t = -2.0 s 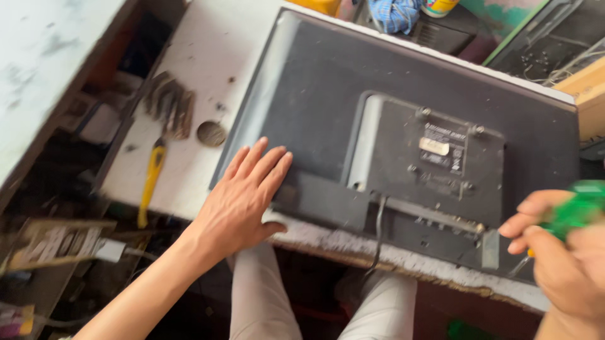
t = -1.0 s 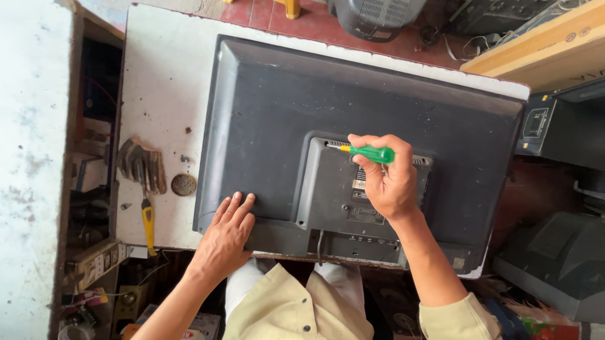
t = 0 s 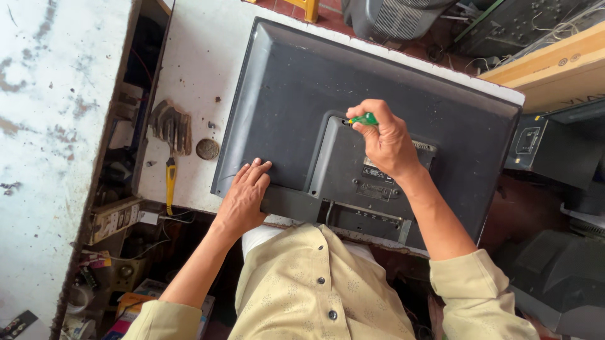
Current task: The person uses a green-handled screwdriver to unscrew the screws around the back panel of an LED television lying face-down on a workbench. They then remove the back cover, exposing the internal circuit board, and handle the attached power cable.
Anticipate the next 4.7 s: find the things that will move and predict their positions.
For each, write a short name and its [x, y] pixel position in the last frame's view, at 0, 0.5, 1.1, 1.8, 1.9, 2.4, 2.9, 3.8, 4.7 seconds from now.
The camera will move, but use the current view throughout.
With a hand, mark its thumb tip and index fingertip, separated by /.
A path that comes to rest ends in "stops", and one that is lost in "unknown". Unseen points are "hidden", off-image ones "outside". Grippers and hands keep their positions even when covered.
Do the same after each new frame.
green-handled screwdriver: [361, 120] [370, 118] [362, 119] [370, 117] [368, 118] [371, 121] [357, 112] [361, 115] [352, 109]
left hand: [267, 212]/[267, 182] [297, 192]/[287, 166] [302, 170]/[297, 154] [299, 166]/[297, 152] [303, 164]/[301, 149] [329, 141]/[328, 119] [328, 138]/[328, 115] [353, 122]/[351, 115] [351, 116]/[344, 113]
right hand: [351, 121]/[357, 111] [364, 119]/[373, 110] [357, 122]/[366, 113] [365, 121]/[379, 109] [365, 122]/[373, 111] [372, 124]/[381, 115] [352, 119]/[362, 109] [362, 121]/[364, 100] [341, 119]/[349, 102]

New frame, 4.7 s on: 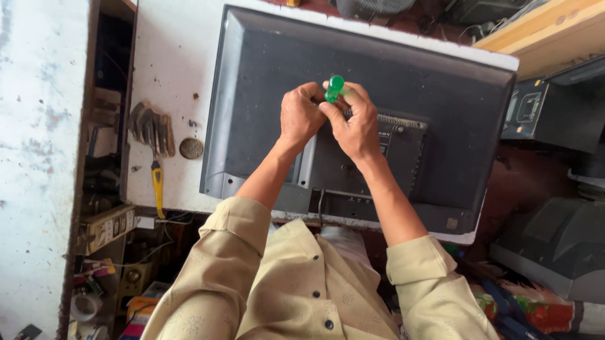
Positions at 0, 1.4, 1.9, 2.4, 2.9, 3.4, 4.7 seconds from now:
green-handled screwdriver: [332, 93] [349, 95] [347, 90] [346, 93] [346, 94] [358, 94] [408, 115]
left hand: [333, 100]/[325, 97] [331, 240]/[328, 235] [334, 239]/[323, 233] [306, 240]/[303, 237] [303, 195]/[307, 195] [294, 164]/[298, 163] [313, 157]/[323, 151]
right hand: [320, 103]/[327, 85] [332, 97]/[335, 84] [328, 97]/[333, 84] [329, 99]/[336, 85] [326, 96]/[333, 77] [344, 96]/[349, 80] [392, 111]/[399, 109]

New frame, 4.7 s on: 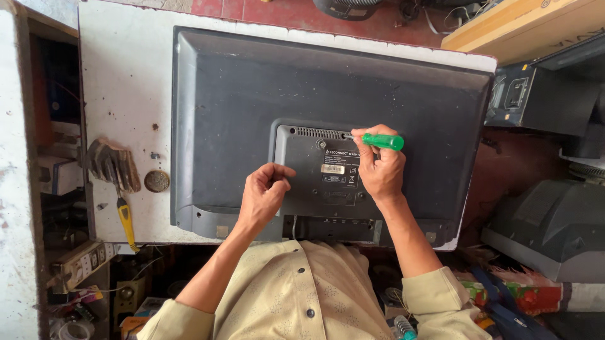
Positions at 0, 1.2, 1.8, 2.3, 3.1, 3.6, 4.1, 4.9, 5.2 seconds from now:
green-handled screwdriver: [373, 140] [438, 150] [430, 152] [423, 150] [430, 141] [427, 145] [422, 134] [428, 133] [430, 137]
left hand: [281, 185]/[292, 177] [266, 159]/[274, 155] [269, 176]/[286, 165] [399, 170]/[412, 138] [461, 146]/[432, 137] [448, 153]/[428, 140] [335, 171]/[333, 173] [257, 231]/[262, 229] [229, 250]/[235, 244]
right hand: [357, 136]/[364, 134] [420, 143]/[435, 138] [414, 144]/[424, 141] [408, 144]/[411, 140] [402, 136]/[415, 137] [400, 138]/[410, 137] [403, 135]/[413, 125] [408, 136]/[419, 126] [405, 132]/[420, 122]

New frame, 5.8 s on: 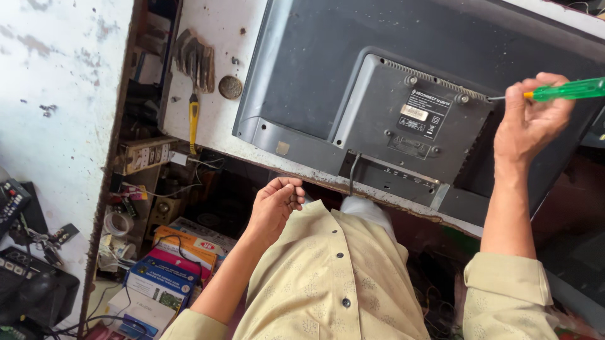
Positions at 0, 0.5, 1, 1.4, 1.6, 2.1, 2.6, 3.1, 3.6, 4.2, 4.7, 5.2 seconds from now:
green-handled screwdriver: [546, 93] [542, 92] [555, 110] [518, 156] [458, 150] [408, 111] [388, 135] [245, 135] [223, 67] [217, 65] stops
black plastic TV back cover: [410, 134] [410, 134] [410, 134] [410, 134] [410, 134] [410, 134] [410, 134] [410, 134] [410, 134] [410, 134] [399, 132] [401, 143]
left hand: [291, 185]/[298, 183] [294, 171]/[301, 170] [333, 165]/[344, 163] [410, 126]/[421, 130] [386, 127]/[397, 130] [64, 127]/[64, 111] [173, 143]/[156, 124] [235, 164]/[238, 157] [216, 88]/[211, 82] [259, 157]/[270, 114] [271, 157]/[277, 122] [266, 159]/[276, 136]
right hand: [514, 90]/[540, 76] [515, 87]/[541, 71] [532, 100]/[570, 83] [482, 148]/[516, 138] [421, 145]/[443, 139] [386, 114]/[394, 110] [358, 137]/[361, 130] [257, 166]/[262, 146] [379, 147]/[379, 142] [535, 242]/[543, 224] [474, 225]/[499, 196] [474, 228]/[496, 206]

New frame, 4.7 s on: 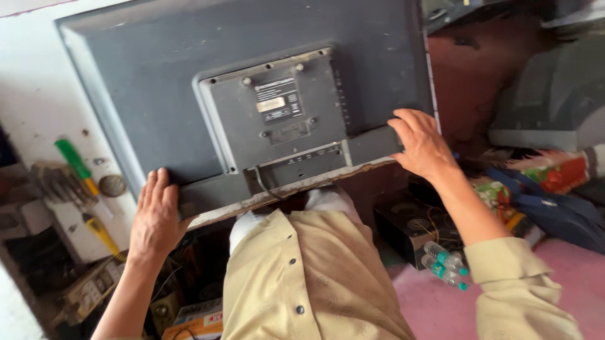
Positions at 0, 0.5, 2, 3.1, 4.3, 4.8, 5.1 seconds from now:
black plastic TV back cover: [279, 124] [284, 133] [315, 222] [314, 225] stops
left hand: [192, 217]/[173, 187] [187, 223]/[178, 200] [202, 240]/[201, 230] stops
right hand: [392, 155]/[390, 120] [395, 157]/[395, 130] [378, 182]/[393, 160] [384, 185]/[385, 162] [341, 130]/[328, 108] [335, 126]/[327, 111] [340, 136]/[326, 126]

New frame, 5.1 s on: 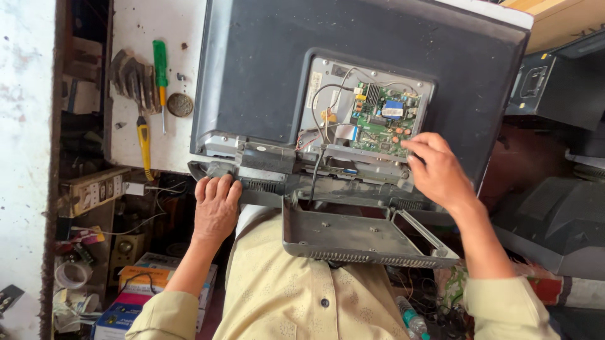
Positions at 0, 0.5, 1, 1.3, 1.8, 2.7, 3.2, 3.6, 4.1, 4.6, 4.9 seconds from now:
black power cable: [315, 175] [315, 175] [316, 174] [330, 181] [369, 180] [434, 95] [325, 161] [332, 176] [359, 183] [354, 159] [327, 164]
left hand: [232, 196]/[238, 180] [256, 198]/[269, 186] [318, 191]/[309, 190] [323, 161]/[327, 171] [338, 192]/[355, 205] [360, 196]/[364, 169] [334, 159]/[333, 166] [343, 162]/[335, 174] [334, 210]/[334, 185] [336, 167]/[337, 172] [317, 153]/[319, 163]
right hand: [413, 159]/[404, 145] [440, 210]/[434, 196] [407, 201]/[405, 182] [369, 210]/[360, 186] [374, 170]/[364, 177] [428, 101]/[414, 114] [345, 204]/[342, 196] [328, 209]/[329, 214] [374, 148]/[372, 172] [445, 76]/[400, 100] [392, 136]/[365, 143]

